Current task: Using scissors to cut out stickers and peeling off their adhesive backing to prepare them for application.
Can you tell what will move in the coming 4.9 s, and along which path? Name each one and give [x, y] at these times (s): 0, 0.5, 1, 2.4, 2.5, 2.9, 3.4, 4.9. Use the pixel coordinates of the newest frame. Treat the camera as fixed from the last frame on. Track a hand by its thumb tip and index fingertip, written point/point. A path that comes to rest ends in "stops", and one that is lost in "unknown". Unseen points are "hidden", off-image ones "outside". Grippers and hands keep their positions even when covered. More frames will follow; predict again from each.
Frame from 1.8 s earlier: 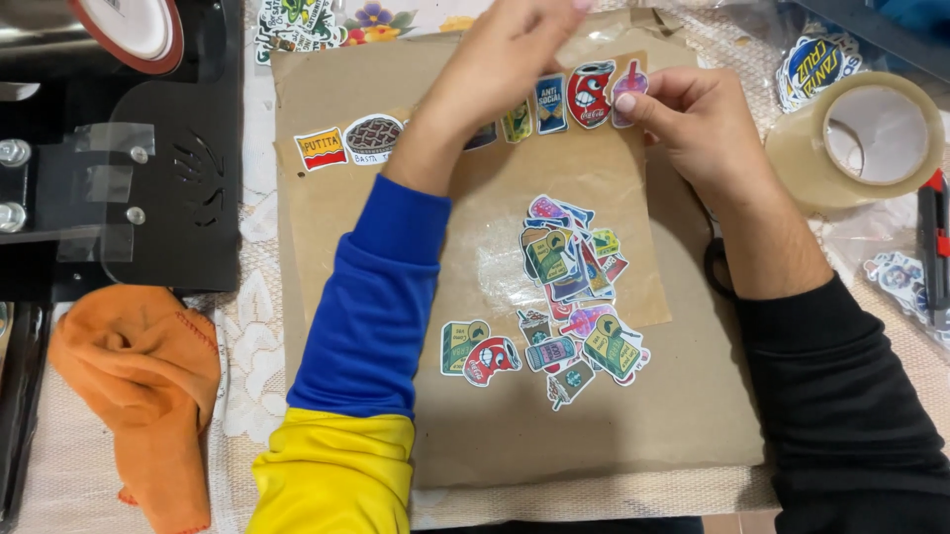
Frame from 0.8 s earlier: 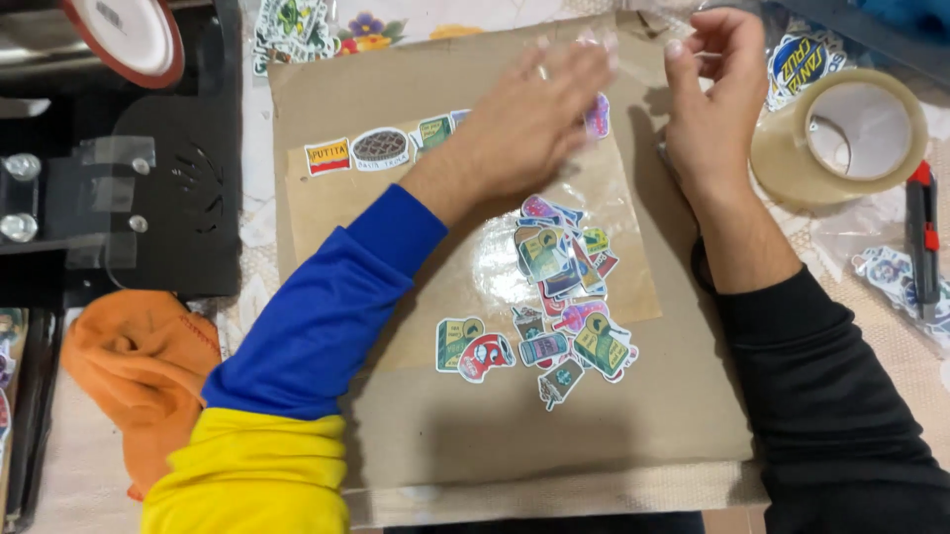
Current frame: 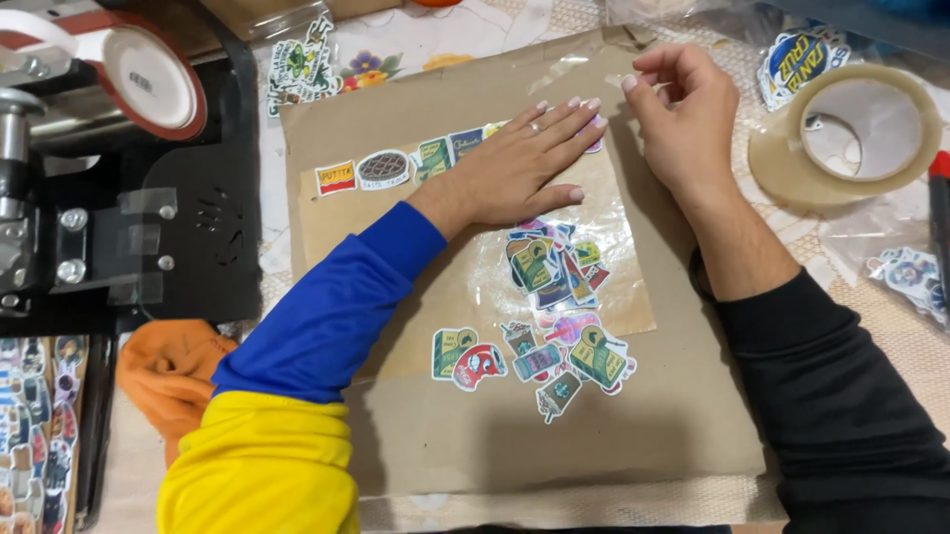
piece of clear tape: [629, 67] [618, 68] [367, 275] [371, 374] [449, 369] [518, 365] [495, 390] [489, 338]
left hand: [588, 196]/[605, 125] [539, 211]/[535, 130] [297, 338]/[303, 340] [319, 395]/[313, 394] [373, 403]/[356, 405] [482, 365]/[472, 400] [464, 397]/[451, 437] [476, 343]/[484, 322]
right hand: [633, 78]/[637, 69] [624, 82]/[629, 71] [375, 242]/[372, 232] [419, 339]/[422, 336] [500, 339]/[499, 337] [582, 325]/[577, 336] [565, 348]/[565, 364] [538, 331]/[538, 285]

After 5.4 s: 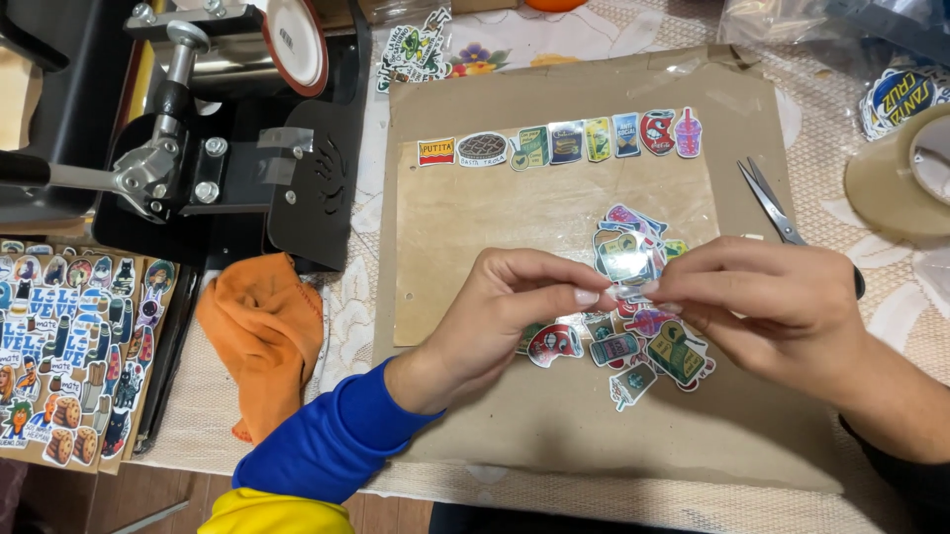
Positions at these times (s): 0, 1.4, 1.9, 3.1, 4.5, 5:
black-handled scissors: [787, 230] [787, 230] [787, 230] [788, 238] [683, 335] [706, 329]
piece of clear tape: [634, 294] [630, 287] [629, 288] [606, 267] [643, 242] [651, 238]
left hand: [591, 300]/[607, 281] [594, 285]/[596, 275] [609, 298]/[612, 278] [594, 279]/[592, 265] [627, 253]/[636, 241] [617, 243]/[634, 230]
right hand: [676, 302]/[653, 296] [660, 287]/[666, 286] [655, 289]/[649, 290] [761, 255]/[770, 226] [630, 388]/[660, 343] [652, 384]/[677, 349]

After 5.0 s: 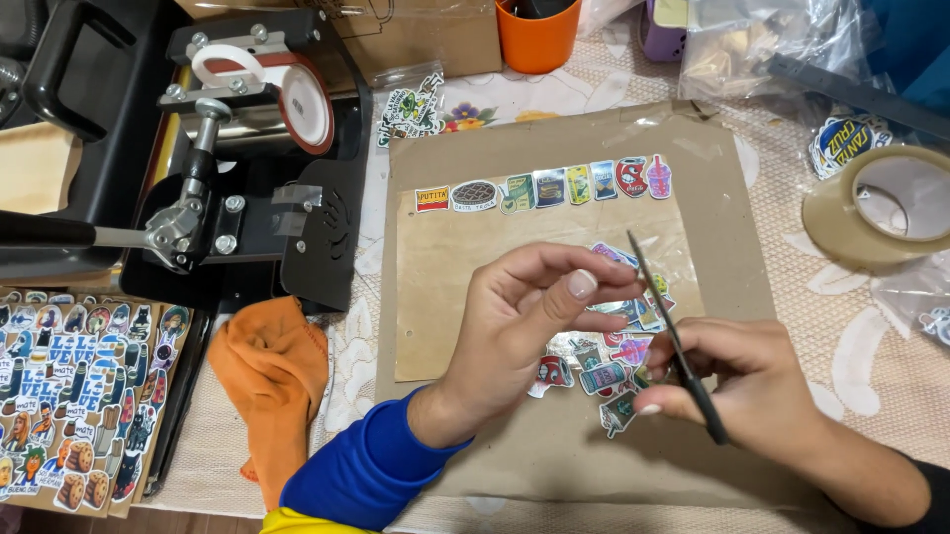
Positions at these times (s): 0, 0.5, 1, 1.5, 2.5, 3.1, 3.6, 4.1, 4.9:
black-handled scissors: [681, 356] [710, 385] [715, 385] [775, 268] [775, 258] stops
piece of clear tape: [620, 279] [617, 293] [600, 290] [413, 237] [462, 277] hidden hidden hidden hidden
dark mate cup sticker: hidden hidden hidden hidden [600, 274] [604, 336] [630, 388] [628, 397] [459, 251]
left hand: [591, 284]/[607, 271] [602, 308]/[545, 164] [594, 291]/[546, 165] [390, 249]/[322, 175] [461, 284]/[421, 234] [562, 402]/[565, 392] [558, 481]/[589, 380] [584, 458]/[593, 436] [440, 318]/[366, 275]
right hand: [639, 409]/[660, 375] [796, 459]/[710, 452] [806, 452]/[712, 449] [780, 305]/[780, 259] [602, 258]/[595, 255] [618, 319]/[608, 287] [646, 368]/[639, 368] [644, 373]/[641, 375] [476, 245]/[475, 226]

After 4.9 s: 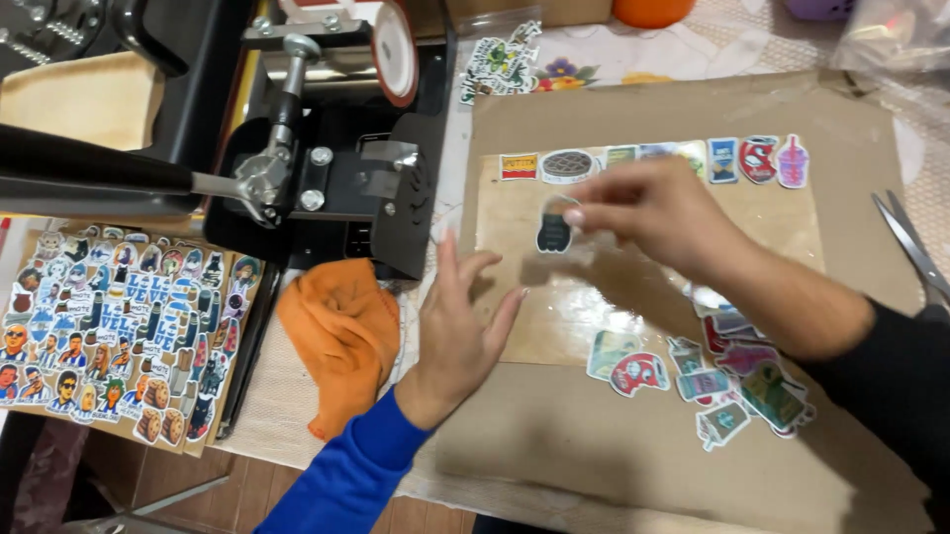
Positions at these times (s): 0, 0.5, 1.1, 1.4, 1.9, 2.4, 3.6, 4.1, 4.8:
black-handled scissors: [923, 267] [923, 267] [923, 267] [923, 267] [923, 267] [946, 284] outside outside [859, 351]
dark mate cup sticker: [555, 227] [501, 214] stops
left hand: [525, 298]/[457, 245] [531, 290]/[466, 211] [529, 288]/[472, 210] [527, 289]/[472, 209] [493, 260]/[496, 240] [700, 275]/[714, 266] [842, 337]/[856, 327] [836, 356]/[837, 318] [789, 290]/[792, 275]
right hand: [576, 222]/[574, 200] [506, 207]/[517, 170] [500, 204]/[511, 168] [492, 199]/[507, 165] [732, 186]/[757, 164] [924, 327]/[929, 254] [851, 355]/[915, 351] [866, 345]/[944, 334] [742, 398]/[780, 343]

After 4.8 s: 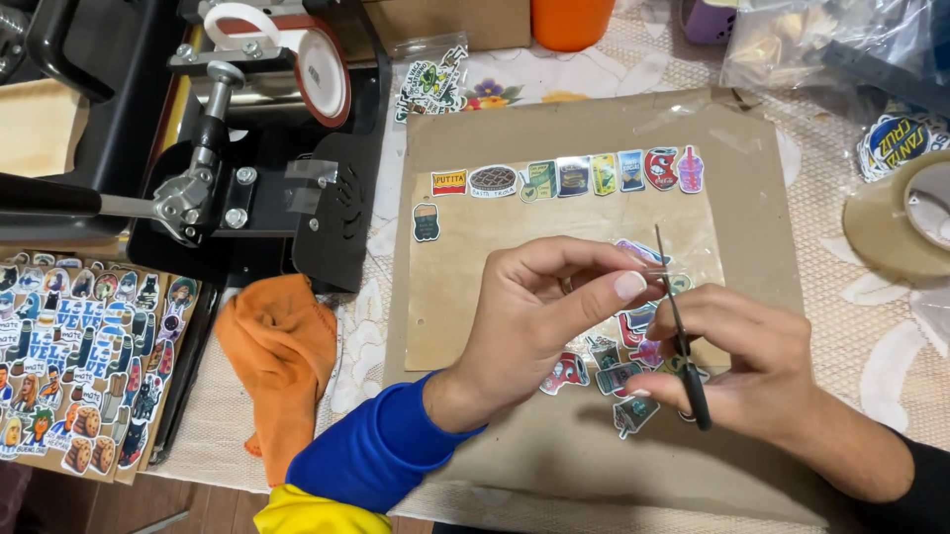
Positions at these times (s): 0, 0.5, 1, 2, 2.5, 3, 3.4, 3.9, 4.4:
black-handled scissors: [680, 338] [684, 334] [716, 378] [781, 248] [791, 261] stops
green and yellow packet sticker: [678, 387] [678, 387] [678, 387] [678, 387] [696, 387] [743, 322] [754, 311] stops
left hand: [636, 287]/[640, 274] [623, 274]/[636, 250] [615, 282]/[583, 151] [565, 316]/[545, 243] [562, 327]/[549, 259] [562, 327]/[549, 263] [551, 321]/[548, 262] [590, 371]/[596, 292] [585, 363]/[590, 283]
right hand: [629, 390]/[660, 337] [629, 373]/[662, 341] [791, 468]/[710, 439] [761, 318]/[764, 287] [709, 376]/[686, 340] [714, 328]/[713, 322] [642, 464]/[622, 414] [654, 375]/[647, 332] [667, 323]/[674, 261]

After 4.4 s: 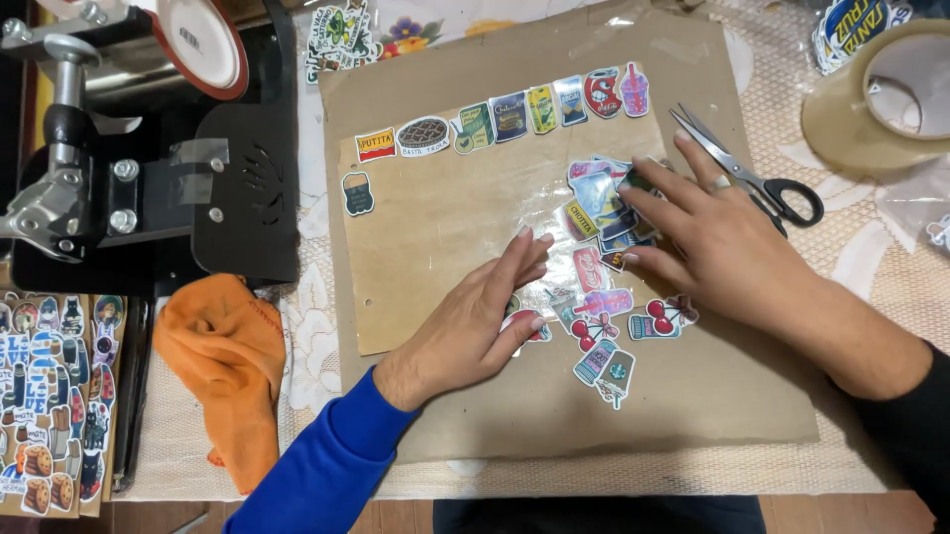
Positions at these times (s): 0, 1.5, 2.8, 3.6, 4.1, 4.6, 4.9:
dark EN SHOCK candy bar sticker: hidden [600, 231] [628, 273] [620, 297] [579, 254] [389, 138] [400, 160]
left hand: [541, 319]/[529, 233] [585, 273]/[525, 149] [617, 372]/[631, 377] [570, 388]/[594, 325] [554, 266]/[426, 102] [360, 189]/[222, 124] [414, 219]/[316, 150]
right hand: [624, 263]/[624, 194] [630, 207]/[618, 200] [637, 275]/[623, 310] [631, 301]/[607, 341] [624, 255]/[612, 238] [417, 140]/[417, 131] [421, 155]/[425, 132]

